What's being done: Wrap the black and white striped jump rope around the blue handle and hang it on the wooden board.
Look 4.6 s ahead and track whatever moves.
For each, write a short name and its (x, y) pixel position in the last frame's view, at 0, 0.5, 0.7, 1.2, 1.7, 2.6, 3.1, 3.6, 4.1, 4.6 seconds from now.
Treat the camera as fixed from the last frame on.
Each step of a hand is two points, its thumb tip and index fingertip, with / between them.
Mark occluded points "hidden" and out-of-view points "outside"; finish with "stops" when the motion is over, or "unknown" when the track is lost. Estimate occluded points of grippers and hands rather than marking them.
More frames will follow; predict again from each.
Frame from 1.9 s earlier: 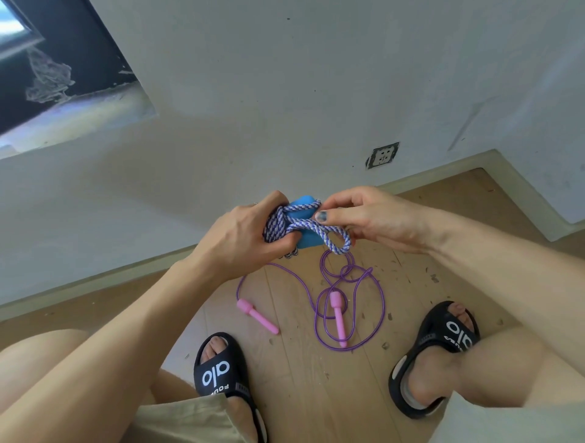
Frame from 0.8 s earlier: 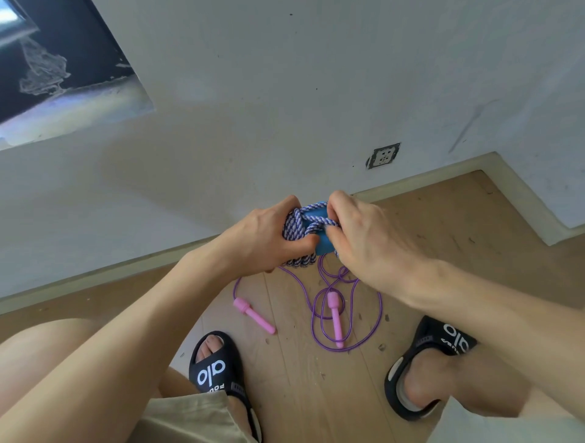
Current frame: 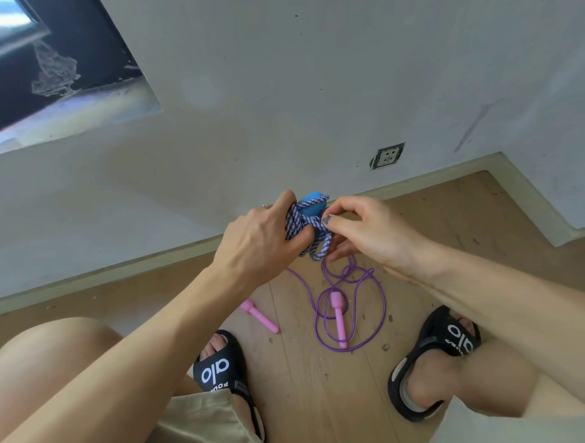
striped jump rope with blue handles: (305, 225) (310, 219) (312, 222) (311, 227) (311, 222) (318, 243) (339, 236) (380, 176) (445, 27) hidden
left hand: (312, 224)/(291, 213) (316, 225)/(289, 209) (320, 227)/(293, 210) (322, 240)/(291, 215) (321, 237)/(292, 213) (329, 264)/(313, 227) (356, 259)/(336, 230) (413, 111)/(416, 92) outside unknown
right hand: (326, 219)/(321, 225) (330, 220)/(338, 218) (333, 222)/(340, 215) (324, 246)/(337, 220) (326, 233)/(341, 210) (329, 182)/(336, 176) (358, 177)/(361, 155) (424, 76)/(426, 46) outside unknown

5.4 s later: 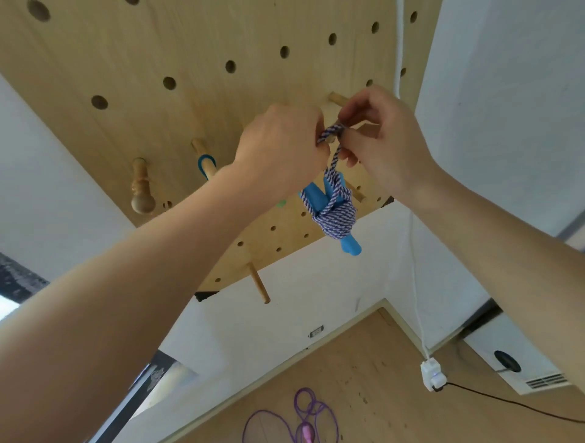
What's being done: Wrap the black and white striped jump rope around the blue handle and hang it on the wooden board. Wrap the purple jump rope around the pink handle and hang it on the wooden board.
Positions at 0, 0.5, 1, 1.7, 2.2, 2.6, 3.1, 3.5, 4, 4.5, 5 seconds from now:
striped jump rope with blue handles: (333, 210) (310, 188) (309, 189) (319, 197) hidden hidden hidden hidden hidden hidden hidden
purple jump rope with pink handles: (302, 421) (302, 421) (302, 421) (302, 421) (302, 421) (302, 421) (297, 429) (288, 429) (279, 423) (272, 404) (275, 415)
left hand: (321, 137)/(316, 136) (302, 123)/(296, 121) (298, 119)/(287, 115) (295, 355)/(299, 352) (293, 412)/(298, 395) (296, 420)/(298, 404) (302, 423)/(302, 408) (289, 420)/(281, 428) (287, 404)/(286, 410) (267, 396)/(259, 407) (272, 399)/(269, 406)
right hand: (345, 134)/(345, 121) (332, 117)/(320, 104) (316, 116)/(311, 107) (325, 324)/(321, 321) (313, 417)/(311, 407) (305, 414)/(306, 412) (289, 392)/(290, 399) (303, 381)/(307, 385) (286, 390)/(282, 393) (298, 368)/(303, 371) (266, 390)/(276, 399)

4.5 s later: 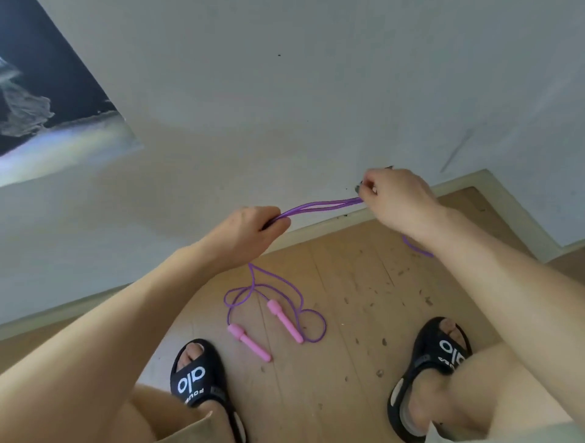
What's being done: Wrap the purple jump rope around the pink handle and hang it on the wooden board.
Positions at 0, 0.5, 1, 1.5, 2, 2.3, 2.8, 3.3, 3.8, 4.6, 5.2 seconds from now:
purple jump rope with pink handles: (283, 265) (278, 279) (260, 269) (265, 260) (297, 255) (305, 291) (315, 272) (322, 265) (314, 275) (298, 285) (304, 267)
left hand: (285, 220)/(262, 234) (296, 221)/(286, 233) (292, 216)/(280, 231) (287, 223)/(261, 231) (264, 222)/(235, 232) (296, 227)/(288, 238) (289, 221)/(263, 232) (273, 212)/(248, 225) (281, 222)/(264, 230) (292, 227)/(281, 237) (265, 226)/(252, 238)
right hand: (361, 180)/(368, 194) (285, 199)/(306, 225) (293, 182)/(286, 205) (303, 183)/(298, 209) (362, 196)/(375, 210) (288, 208)/(303, 239) (315, 205)/(310, 227) (318, 201)/(330, 214) (329, 200)/(317, 205) (295, 211)/(317, 235) (347, 199)/(345, 207)

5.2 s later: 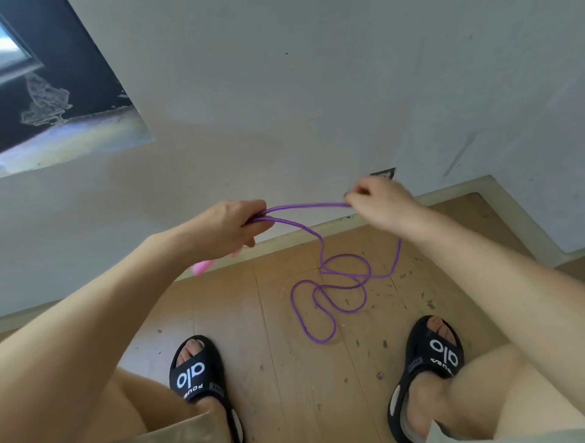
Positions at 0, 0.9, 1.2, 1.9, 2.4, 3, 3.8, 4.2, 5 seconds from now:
purple jump rope with pink handles: (306, 256) (295, 256) (302, 269) (311, 259) (310, 239) (309, 237) (286, 209) (302, 256) (327, 271)
left hand: (268, 217)/(256, 228) (273, 219)/(267, 235) (296, 234)/(283, 237) (282, 244)/(278, 227) (282, 236)/(269, 223) (283, 222)/(271, 217) (276, 223)/(269, 230) (279, 250)/(274, 248) (296, 272)/(290, 265)
right hand: (350, 193)/(348, 202) (305, 198)/(307, 218) (286, 218)/(300, 242) (303, 188)/(297, 213) (311, 181)/(305, 210) (316, 184)/(310, 212) (315, 212)/(314, 209) (291, 257)/(291, 264) (306, 218)/(320, 234)

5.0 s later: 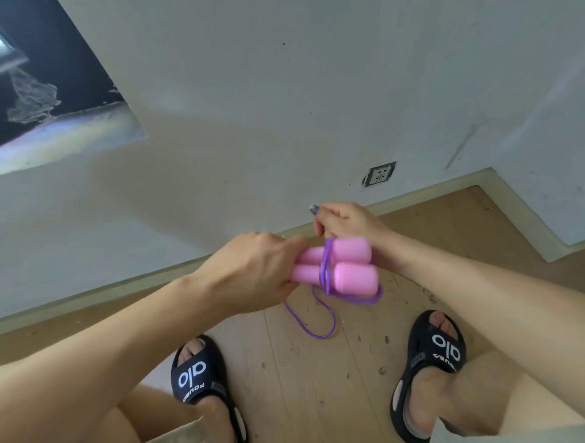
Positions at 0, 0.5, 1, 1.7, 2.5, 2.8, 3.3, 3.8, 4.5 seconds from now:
purple jump rope with pink handles: (329, 269) (281, 219) (326, 273) (280, 215) (352, 281) (273, 192) (339, 279) (279, 192) (332, 284)
left hand: (297, 271)/(291, 265) (254, 224)/(247, 232) (291, 261)/(288, 257) (258, 222)/(248, 233) (327, 278)/(318, 274) (258, 227)/(252, 226) (299, 266)/(300, 268) (269, 234)/(264, 226) (302, 270)/(303, 253)
right hand: (307, 216)/(321, 232) (294, 252)/(315, 268) (294, 219)/(333, 229) (291, 260)/(314, 278) (308, 231)/(340, 247) (298, 241)/(320, 280) (296, 212)/(337, 220) (304, 233)/(319, 274) (286, 219)/(327, 225)

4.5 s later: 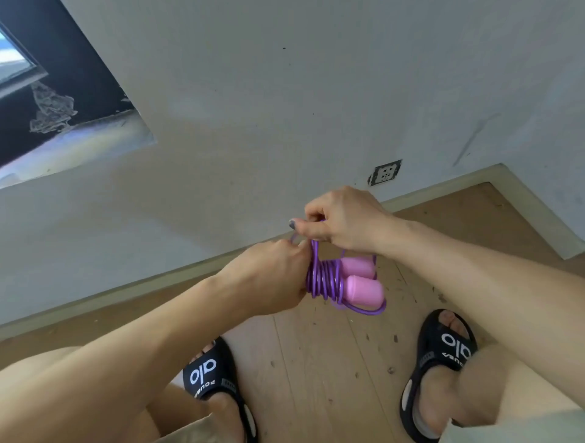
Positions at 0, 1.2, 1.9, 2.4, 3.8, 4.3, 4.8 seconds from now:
purple jump rope with pink handles: (335, 280) (285, 208) (337, 298) (268, 182) (305, 268) (302, 257) (298, 254)
left hand: (306, 267)/(307, 250) (286, 239)/(282, 238) (310, 302)/(309, 295) (286, 237)/(267, 225) (329, 261)/(320, 260) (311, 244)/(302, 257) (297, 233)/(295, 253)
right hand: (289, 218)/(329, 223) (312, 206)/(335, 236) (300, 225)/(339, 229) (315, 205)/(317, 248) (286, 206)/(301, 215) (287, 193)/(310, 213) (304, 194)/(310, 198)

